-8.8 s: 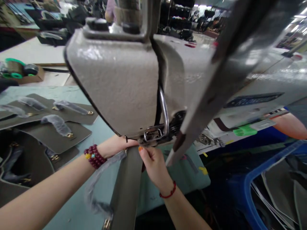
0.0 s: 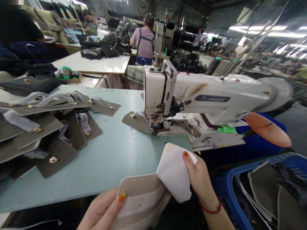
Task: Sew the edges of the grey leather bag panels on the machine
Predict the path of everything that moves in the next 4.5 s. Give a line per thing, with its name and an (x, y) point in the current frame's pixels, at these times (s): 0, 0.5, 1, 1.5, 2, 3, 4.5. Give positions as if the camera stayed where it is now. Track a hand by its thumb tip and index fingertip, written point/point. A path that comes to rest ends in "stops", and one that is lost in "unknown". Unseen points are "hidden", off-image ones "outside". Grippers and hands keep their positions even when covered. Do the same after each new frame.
grey leather panel with wrapped handle: (134, 197) (140, 191) (139, 174) (120, 160) (136, 175) (118, 162) (118, 164)
grey lining piece with white back: (175, 171) (201, 168) (176, 164) (127, 178) (151, 187) (127, 178) (130, 178)
right hand: (181, 155)/(174, 158) (223, 151)/(218, 155) (180, 177)/(176, 164) (122, 178)/(122, 161) (154, 172)/(150, 172) (125, 160)/(125, 165) (122, 165)/(123, 168)

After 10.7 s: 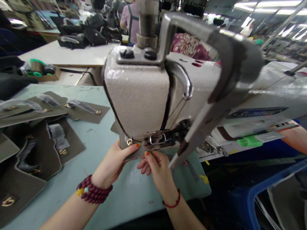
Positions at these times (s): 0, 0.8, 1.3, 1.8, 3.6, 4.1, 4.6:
grey leather panel with wrapped handle: (115, 128) (115, 128) (115, 128) (115, 128) (102, 111) (100, 105) (99, 99)
grey leather panel with wrapped handle: (130, 144) (130, 147) (132, 143) (128, 141) (93, 176) stops
pink thread snips: (183, 163) (183, 163) (183, 163) (183, 163) (172, 166) (134, 149) (156, 170)
left hand: (141, 143)/(140, 139) (143, 149)/(138, 154) (142, 146)/(139, 149) (141, 145)/(136, 152) (108, 112)/(111, 108) unknown
right hand: (146, 151)/(140, 162) (146, 150)/(144, 161) (145, 147)/(138, 160) (143, 148)/(137, 158) (173, 166)/(169, 162) (140, 153)/(141, 155) (158, 172)/(156, 170)

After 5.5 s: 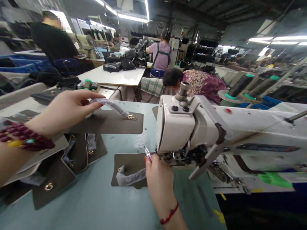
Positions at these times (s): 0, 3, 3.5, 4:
grey leather panel with wrapped handle: (132, 171) (136, 168) (135, 165) (141, 162)
pink thread snips: (148, 155) (194, 185) stops
left hand: (104, 102)/(103, 99) (157, 168)/(151, 163) unknown
right hand: (150, 159)/(149, 162) (160, 173)/(152, 176) (161, 166)/(156, 174) (161, 161)/(158, 178)

